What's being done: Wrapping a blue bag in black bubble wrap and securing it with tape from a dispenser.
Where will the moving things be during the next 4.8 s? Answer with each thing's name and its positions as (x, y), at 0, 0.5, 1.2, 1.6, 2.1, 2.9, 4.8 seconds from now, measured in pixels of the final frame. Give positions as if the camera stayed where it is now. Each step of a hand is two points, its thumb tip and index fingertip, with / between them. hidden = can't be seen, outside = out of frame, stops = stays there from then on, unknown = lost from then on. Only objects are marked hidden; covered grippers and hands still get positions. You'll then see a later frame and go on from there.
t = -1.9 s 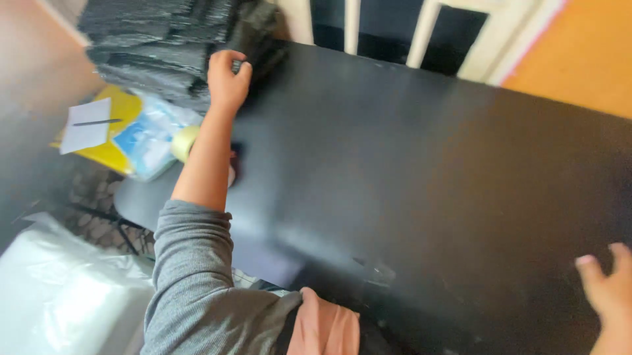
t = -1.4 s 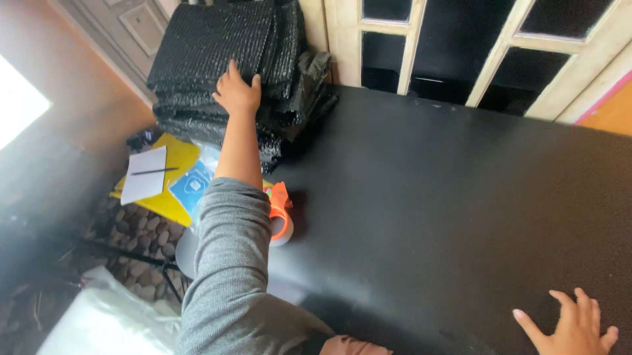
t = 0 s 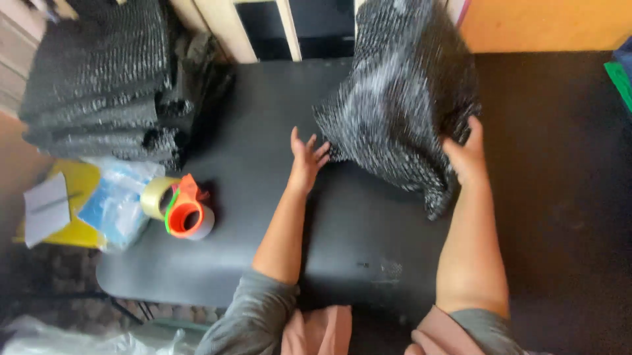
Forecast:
black bubble wrap sheet: (407, 104) (417, 104) (387, 138) (375, 146) (385, 136) (412, 134) (342, 136)
left hand: (304, 136)/(298, 129) (314, 145)/(304, 140) (302, 141)/(284, 141) (312, 145)/(281, 134) (311, 141)/(313, 140) (222, 134)/(203, 126) (154, 160)/(149, 161)
right hand: (441, 139)/(468, 115) (491, 129)/(521, 109) (473, 130)/(481, 130) (420, 169)/(416, 151) (473, 139)/(482, 126) (581, 129)/(604, 119) unknown

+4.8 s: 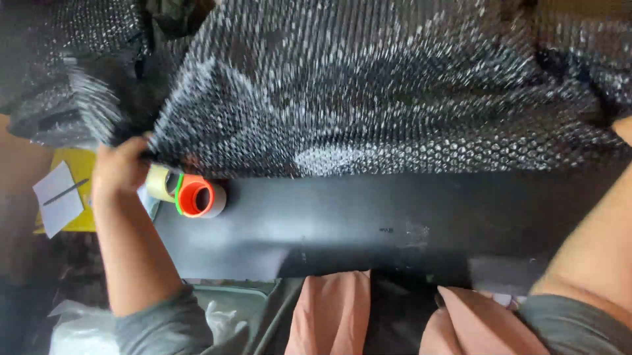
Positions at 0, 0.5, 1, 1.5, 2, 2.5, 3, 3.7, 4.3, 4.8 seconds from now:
black bubble wrap sheet: (355, 89) (401, 116) (352, 77) (318, 108) (331, 113) (345, 124) (376, 138) (420, 122) (433, 117) (454, 132)
left hand: (147, 140)/(143, 142) (209, 134)/(215, 139) (56, 20)/(57, 7) (45, 130)/(42, 123) (31, 122)/(39, 120) (105, 180)/(85, 173) (262, 151)/(231, 127) (385, 151)/(370, 102) (352, 203)/(354, 198) (429, 213)/(425, 180)

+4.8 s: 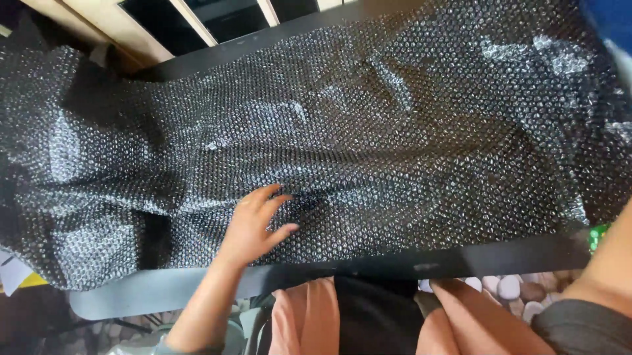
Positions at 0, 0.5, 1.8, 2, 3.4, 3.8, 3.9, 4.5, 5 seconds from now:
black bubble wrap sheet: (306, 153) (279, 152) (111, 178) (111, 178) (111, 178) (111, 178) (111, 178) (111, 178) (89, 231)
blue fabric bag: (612, 22) (606, 39) (387, 109) (260, 131) (370, 115) (369, 117) (347, 117) (285, 140) (285, 140)
left hand: (296, 228)/(288, 198) (329, 244)/(335, 171) (249, 194)/(249, 171) (109, 221)/(112, 193) (262, 163)/(232, 137) (227, 172)/(206, 137) (204, 179)/(181, 141) (98, 249)/(65, 248) (111, 261)/(100, 260)

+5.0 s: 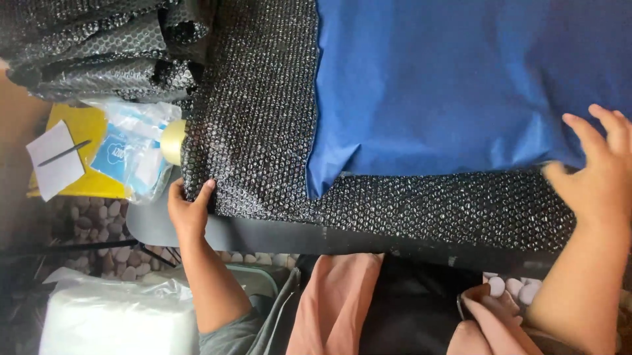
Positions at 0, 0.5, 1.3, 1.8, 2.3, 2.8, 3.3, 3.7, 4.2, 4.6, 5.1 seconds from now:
black bubble wrap sheet: (262, 138) (257, 133) (270, 130) (283, 120) (343, 140) (380, 140) (398, 141) (406, 108) (439, 34) (424, 34) (474, 64)
blue fabric bag: (469, 79) (490, 79) (489, 77) (491, 87) (521, 91) stops
left hand: (210, 182)/(193, 179) (194, 184)/(192, 183) (190, 181)/(182, 179) (186, 179)/(179, 176) (274, 127)/(255, 102) (425, 192)/(435, 181) (325, 27)/(318, 26) outside outside outside (347, 54)/(322, 16)
right hand: (540, 164)/(565, 120) (497, 161)/(552, 141) (377, 129)/(367, 112) (380, 135)/(372, 120) (395, 171)/(428, 117) (431, 146)/(433, 122) (426, 131)/(433, 120) (435, 136)/(438, 127) (436, 136)/(440, 128) (436, 132)/(441, 126) (456, 133)/(454, 109)

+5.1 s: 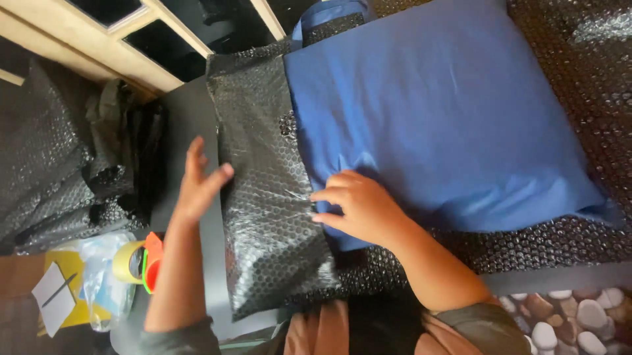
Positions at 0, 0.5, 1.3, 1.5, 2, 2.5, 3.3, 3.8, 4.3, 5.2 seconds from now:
black bubble wrap sheet: (267, 187) (270, 224) (540, 181) (529, 185) (484, 201) (299, 215) (286, 256) (295, 231) (306, 205) (307, 222)
blue fabric bag: (430, 118) (411, 125) (334, 182) (334, 182) (334, 182) hidden hidden hidden hidden hidden
left hand: (225, 165)/(200, 138) (239, 187)/(218, 159) (206, 227)/(183, 199) (218, 226)/(200, 194) (240, 234)/(217, 198) (218, 224)/(206, 203) (194, 241)/(207, 217) (198, 251)/(189, 226) (221, 205)/(210, 183) (192, 291)/(149, 281)
right hand: (317, 217)/(311, 194) (565, 126)/(556, 117) outside unknown

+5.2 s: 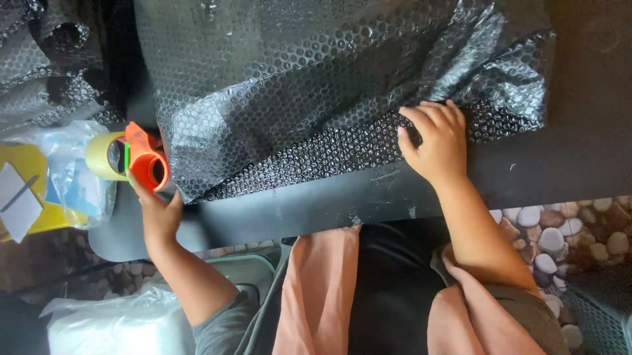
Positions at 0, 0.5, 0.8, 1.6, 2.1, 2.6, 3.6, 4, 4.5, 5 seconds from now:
orange tape dispenser: (146, 163) (147, 161) (148, 162) (320, 165) (366, 173) (367, 174) (369, 177) (376, 185) (374, 187) (361, 201)
left hand: (179, 187)/(127, 170) (169, 175)/(141, 176) (169, 174)/(140, 176) (308, 224)/(304, 198) (348, 208)/(349, 192) (351, 211)/(351, 199) (357, 221)/(347, 210) (363, 228)/(340, 212) (352, 223)/(340, 216) (337, 240)/(321, 232)
right hand: (400, 129)/(401, 108) (400, 127)/(402, 116) (400, 128)/(402, 117) (404, 162)/(401, 126) (405, 155)/(404, 136) (400, 155)/(407, 149) (404, 178)/(426, 176) (445, 199)/(469, 211) (426, 154)/(456, 156) (434, 188)/(451, 186)

